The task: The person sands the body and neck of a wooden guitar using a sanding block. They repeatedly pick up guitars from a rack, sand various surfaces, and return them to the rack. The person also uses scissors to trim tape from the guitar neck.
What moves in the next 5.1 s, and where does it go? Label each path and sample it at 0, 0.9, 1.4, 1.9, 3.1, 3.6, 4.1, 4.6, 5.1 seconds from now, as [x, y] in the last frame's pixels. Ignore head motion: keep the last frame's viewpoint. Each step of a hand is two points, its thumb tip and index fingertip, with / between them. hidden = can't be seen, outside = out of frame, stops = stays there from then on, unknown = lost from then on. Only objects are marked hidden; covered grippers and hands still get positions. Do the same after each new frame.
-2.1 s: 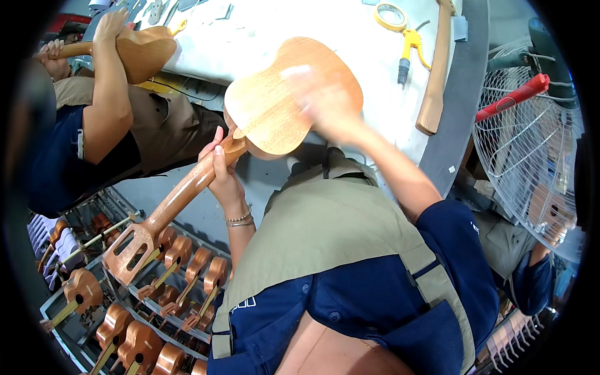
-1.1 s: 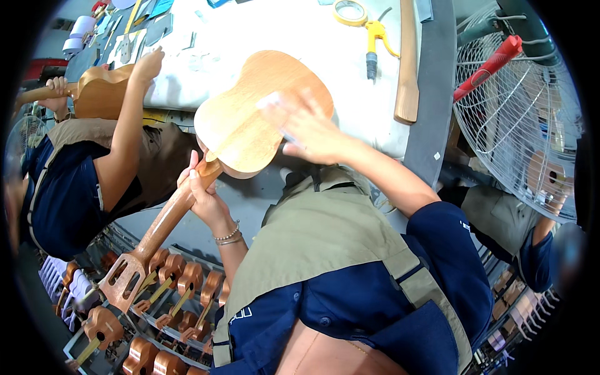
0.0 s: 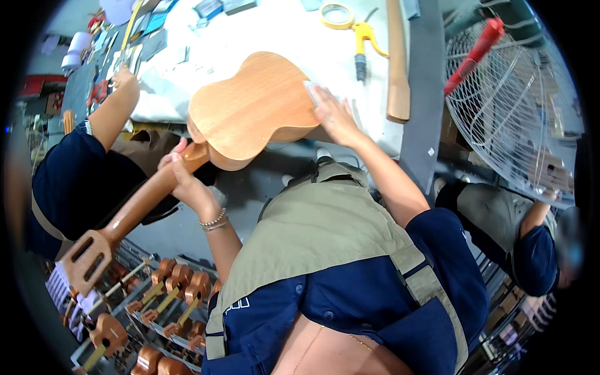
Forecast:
wooden guitar with slotted headstock: [225, 122] [228, 128] [250, 181] [223, 123] [241, 83] [244, 82] stops
light blue sanding pad: [310, 89] [362, 103] [300, 63] [329, 39] [269, 68] [267, 69] [311, 55] [356, 13] [362, 9]
left hand: [173, 153]/[173, 151] [231, 116]/[215, 108] [277, 154]/[271, 149] [226, 147]/[201, 115] [250, 93]/[239, 62] [251, 93]/[239, 63] [249, 95]/[238, 65] [244, 94]/[233, 64] [241, 92]/[233, 66]
right hand: [310, 115]/[311, 93] [359, 98]/[359, 84] [324, 60]/[315, 70] [334, 39]/[323, 41] [283, 105]/[266, 68] [286, 86]/[271, 66] [309, 70]/[303, 51] [343, 28]/[346, 8] [351, 10]/outside

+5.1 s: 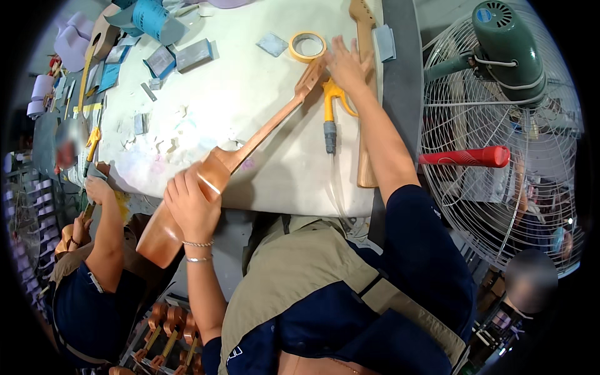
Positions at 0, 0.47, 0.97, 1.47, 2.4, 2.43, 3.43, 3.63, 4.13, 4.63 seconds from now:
wooden guitar with slotted headstock: [212, 174] [205, 192] [206, 193] [213, 193] [209, 172] [210, 172] [218, 174] [211, 199] [217, 225] [217, 229]
light blue sanding pad: [332, 56] [277, 97] [311, 62] [273, 119] [233, 145] [231, 143] [247, 123] [300, 79] [277, 104] [296, 70]
left hand: [209, 187]/[195, 164] [239, 206]/[224, 177] [237, 206]/[214, 179] [208, 190]/[186, 169] [219, 184]/[195, 159] [221, 184]/[196, 159] [226, 191]/[200, 164] [217, 215]/[192, 189] [220, 242]/[201, 217] [227, 243]/[205, 222]
right hand: [320, 59]/[327, 39] [287, 109]/[288, 81] [301, 98]/[306, 69] [265, 147]/[264, 116] [240, 175]/[224, 151] [234, 172]/[219, 147] [254, 134]/[248, 107] [289, 98]/[292, 71] [281, 124]/[277, 102] [315, 73]/[304, 64]

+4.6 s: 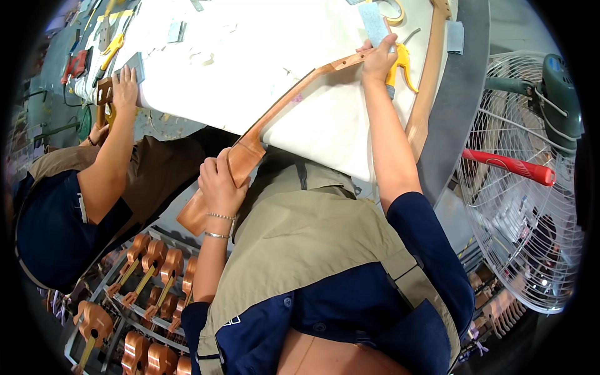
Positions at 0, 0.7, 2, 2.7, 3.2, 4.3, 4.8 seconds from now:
wooden guitar with slotted headstock: [242, 159] [255, 154] [225, 209] [226, 221] [231, 215] [268, 300] [294, 300]
light blue sanding pad: [374, 24] [347, 83] [295, 92] [281, 129] [374, 36] stops
yellow air blow gun: [400, 58] [400, 58] [400, 58] [400, 58] [401, 55] [268, 309] [275, 301]
left hand: [245, 179]/[228, 150] [269, 122]/[266, 118] [255, 150]/[251, 150] [257, 151]/[254, 155] [223, 181]/[208, 183] [258, 309]/[257, 308] [288, 317]/[288, 314]
right hand: [395, 34]/[381, 22] [329, 137]/[328, 83] [292, 130]/[283, 103] [285, 160]/[275, 133] [361, 61]/[400, 45] [277, 298]/[265, 287] [284, 293]/[273, 285]

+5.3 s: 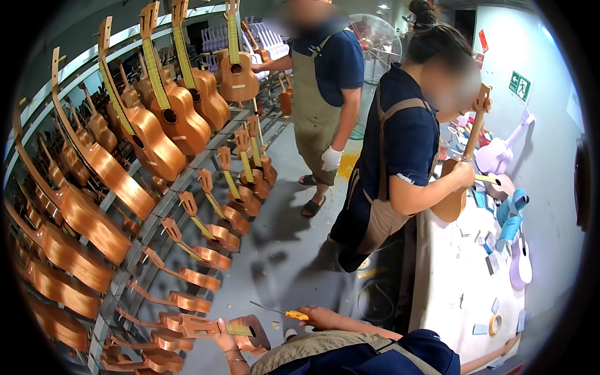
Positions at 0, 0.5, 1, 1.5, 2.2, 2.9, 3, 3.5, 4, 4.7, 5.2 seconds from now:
wooden guitar with slotted headstock: [240, 331] [243, 329] [245, 334] [242, 327] [223, 317] [196, 319] [190, 325] [193, 332] [198, 348] [209, 318] [258, 312]
yellow air blow gun: [296, 315] [299, 322] [303, 323] [277, 321] [295, 314] [301, 313] [302, 314] [278, 299] [302, 300] [271, 324] [317, 311]
left hand: [219, 319]/[217, 318] [226, 318]/[218, 315] [228, 321]/[220, 319] [228, 315]/[220, 313] [186, 308]/[188, 305] [128, 313]/[126, 315] [121, 319]/[116, 322] [122, 361]/[108, 341] outside/[134, 366] [184, 307]/[179, 307] [230, 286]/[221, 281]
right hand: [297, 324]/[296, 313] [301, 328]/[297, 316] [304, 330]/[302, 319] [275, 331]/[275, 320] [294, 325]/[301, 317] [303, 325]/[305, 318] [303, 325]/[305, 319] [293, 331]/[300, 331] [311, 312]/[315, 304] [271, 332]/[267, 319] [314, 318]/[315, 305]

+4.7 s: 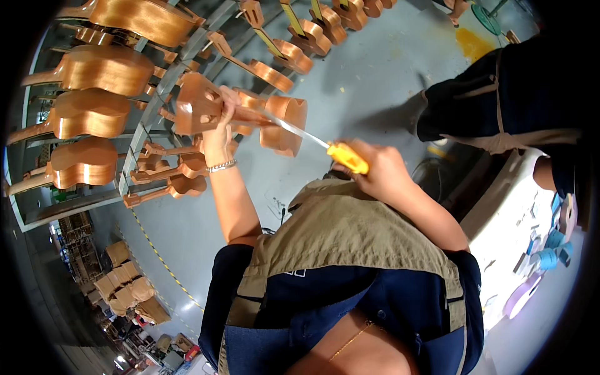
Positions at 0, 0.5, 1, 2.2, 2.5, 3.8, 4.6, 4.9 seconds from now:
wooden guitar with slotted headstock: [264, 122] [317, 130] [334, 138] [334, 142] [329, 145] [325, 156] [298, 191] [309, 188]
yellow air blow gun: [347, 157] [394, 165] [414, 189] [415, 188] [436, 198] hidden hidden hidden
left hand: [234, 101]/[228, 102] [305, 88]/[295, 79] [336, 138]/[334, 127] [337, 148]/[332, 130] [332, 153]/[336, 138] [324, 163]/[326, 153] [304, 199]/[296, 193] [311, 195]/[304, 188]
right hand: [338, 167]/[341, 146] [388, 171]/[398, 157] [409, 187]/[420, 186] [405, 196]/[429, 185] [421, 206]/[449, 203] unknown

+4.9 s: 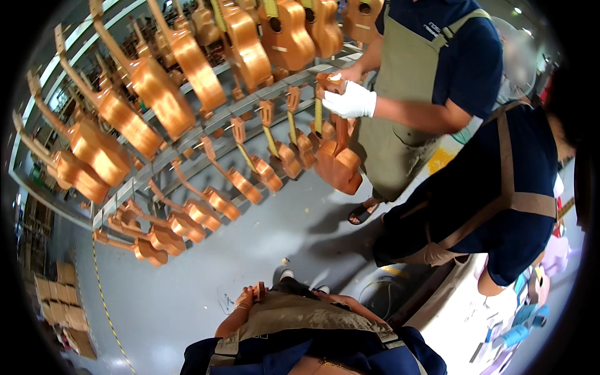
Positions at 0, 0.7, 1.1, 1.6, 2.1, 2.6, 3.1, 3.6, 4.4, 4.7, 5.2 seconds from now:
wooden guitar with slotted headstock: [260, 292] [265, 288] [271, 293] [237, 300] [124, 279] [60, 222] [58, 195] stops
wooden guitar with slotted headstock: [69, 169] [69, 169] [69, 169] [69, 169] [69, 169] [69, 169] [69, 169] [69, 169] [87, 218] [137, 246] [332, 274]
left hand: [256, 296]/[252, 289] [263, 290]/[259, 285] [264, 299]/[260, 295] [218, 301]/[209, 296] [70, 275]/[63, 272] unknown
right hand: [315, 295]/[316, 296] [316, 288]/[320, 292] [225, 314]/[160, 318] [263, 272]/[254, 258] [282, 256]/[285, 254] [236, 235]/[240, 234] [243, 243]/[247, 243] [250, 251]/[253, 253] [277, 286]/[277, 288] [279, 281]/[277, 283] [364, 332]/[363, 309]

